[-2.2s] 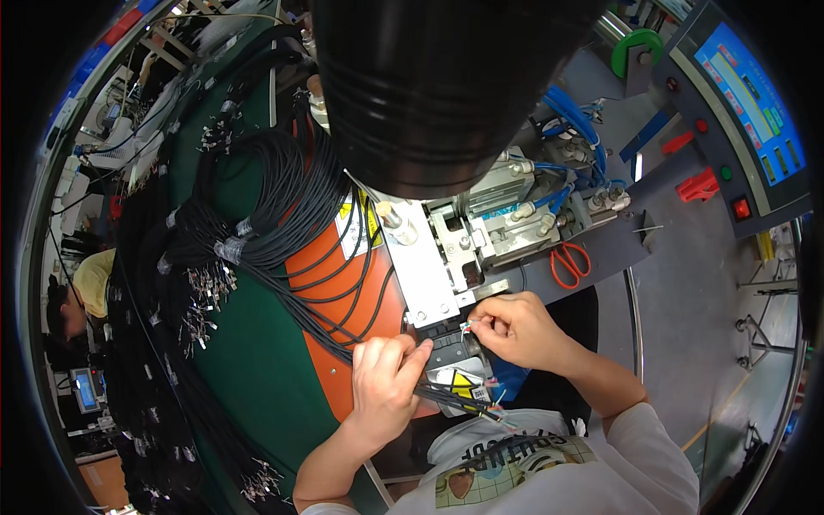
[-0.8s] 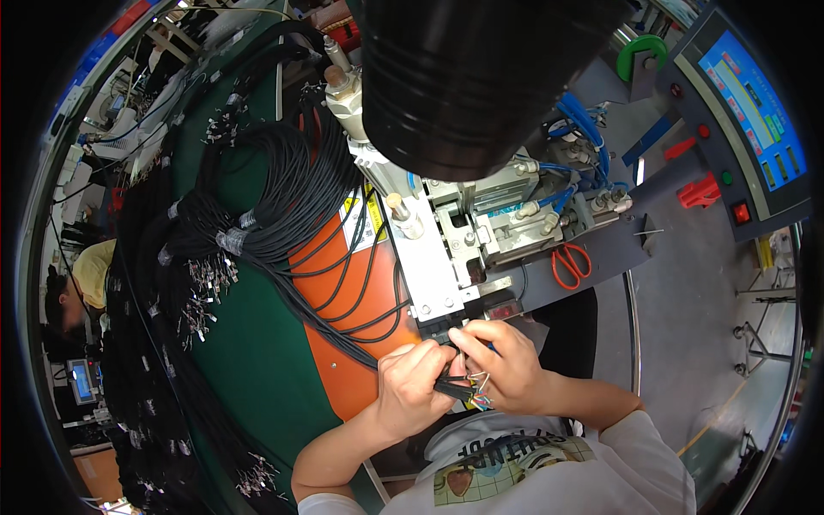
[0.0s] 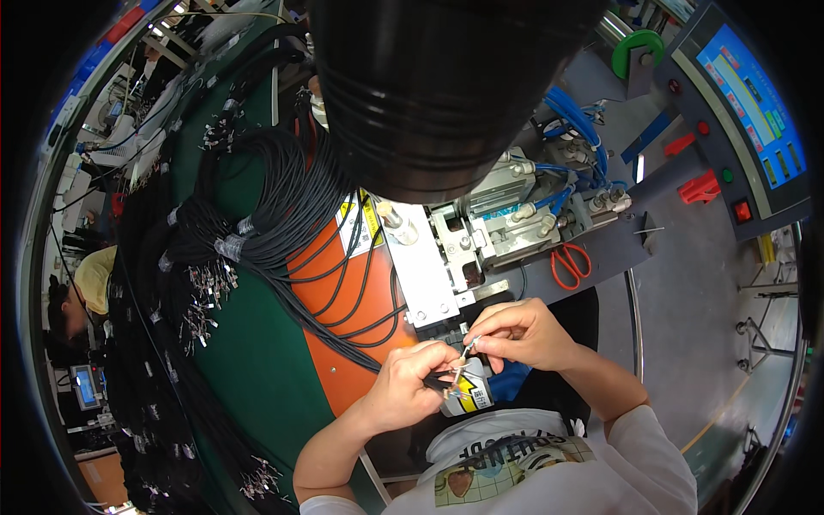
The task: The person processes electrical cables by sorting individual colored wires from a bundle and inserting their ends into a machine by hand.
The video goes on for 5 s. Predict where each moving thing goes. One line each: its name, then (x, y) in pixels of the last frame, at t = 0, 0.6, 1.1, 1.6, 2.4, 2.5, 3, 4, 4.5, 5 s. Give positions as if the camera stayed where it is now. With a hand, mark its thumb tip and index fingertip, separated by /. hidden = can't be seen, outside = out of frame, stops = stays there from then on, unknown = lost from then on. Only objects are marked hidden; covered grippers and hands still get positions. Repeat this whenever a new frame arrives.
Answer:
left hand: (456, 382)/(458, 370) (437, 378)/(452, 332) (451, 367)/(465, 337) (447, 364)/(464, 327) (447, 377)/(440, 365) (450, 373)/(444, 362) (459, 362)/(449, 367) (456, 367)/(450, 364) (443, 369)/(456, 331) (448, 371)/(467, 330)
right hand: (478, 349)/(466, 344) (478, 334)/(481, 329) (477, 340)/(475, 328) (477, 328)/(477, 320) (472, 357)/(458, 347) (473, 358)/(458, 350) (470, 351)/(455, 336) (471, 341)/(461, 334) (477, 334)/(483, 331) (476, 336)/(478, 327)

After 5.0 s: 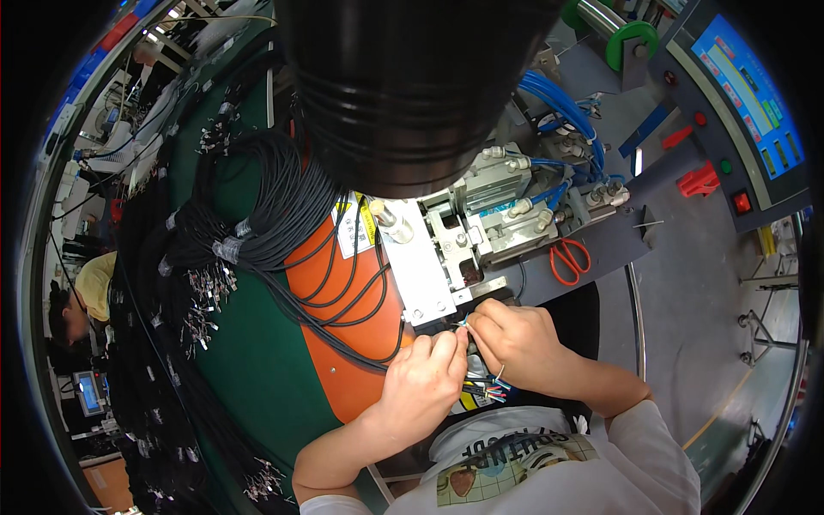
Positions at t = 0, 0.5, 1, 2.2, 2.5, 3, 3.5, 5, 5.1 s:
left hand: (449, 370)/(467, 328) (420, 367)/(435, 338) (448, 371)/(441, 359) (461, 356)/(457, 342) (455, 358)/(453, 352) (455, 354)/(447, 358) (446, 361)/(456, 330) (451, 365)/(464, 329) (451, 367)/(466, 332)
right hand: (477, 334)/(478, 325) (475, 326)/(478, 321) (470, 363)/(459, 348) (479, 336)/(471, 331) (473, 344)/(465, 337) (468, 342)/(465, 335) (480, 331)/(479, 326) (475, 327)/(475, 320) (476, 327)/(475, 319)

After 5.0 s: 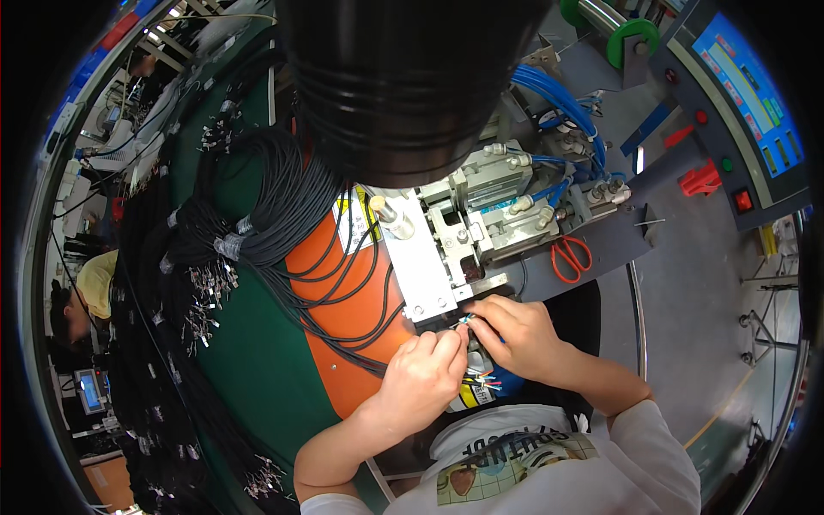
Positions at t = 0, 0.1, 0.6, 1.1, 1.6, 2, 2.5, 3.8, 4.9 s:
bunch of black cables with colored wire ends: (355, 355) (354, 356) (356, 356) (356, 354) (332, 344) (334, 342) (347, 349) (353, 354) (354, 355)
left hand: (451, 363)/(465, 327) (451, 365)/(466, 330) (450, 366)/(467, 327) (451, 363)/(467, 325) (423, 363)/(436, 340) (442, 359)/(435, 345) (453, 360)/(458, 350) (445, 362)/(462, 333) (451, 362)/(462, 327)
right hand: (475, 324)/(475, 317) (476, 325)/(475, 316) (476, 326)/(478, 321) (477, 324)/(478, 319) (476, 325)/(483, 323) (470, 352)/(460, 338) (471, 350)/(464, 343) (477, 333)/(485, 329) (481, 332)/(481, 319)

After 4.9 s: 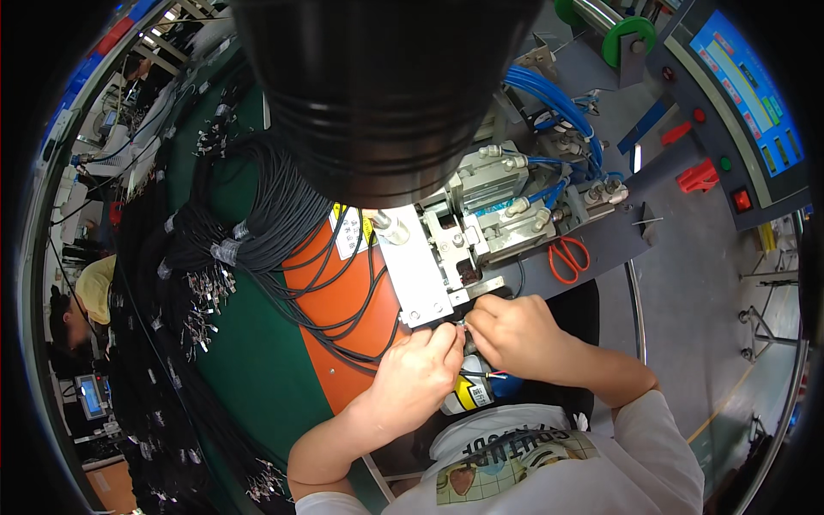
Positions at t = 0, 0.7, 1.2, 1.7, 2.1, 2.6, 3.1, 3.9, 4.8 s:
bunch of black cables with colored wire ends: (350, 359) (327, 347) (334, 346) (342, 348) stops
left hand: (447, 364)/(458, 330) (402, 366)/(418, 344) (438, 364)/(438, 349) (451, 362)/(453, 354) (456, 358)/(446, 367) (457, 359)/(446, 367) (456, 361)/(444, 371) (457, 367)/(447, 374) (455, 370)/(444, 374)
right hand: (477, 334)/(477, 321) (468, 328)/(471, 323) (465, 350)/(454, 343) (461, 353)/(458, 340) (473, 333)/(457, 333) (470, 340)/(455, 336) (471, 342)/(456, 338) (474, 349)/(467, 345) (469, 350)/(473, 346)

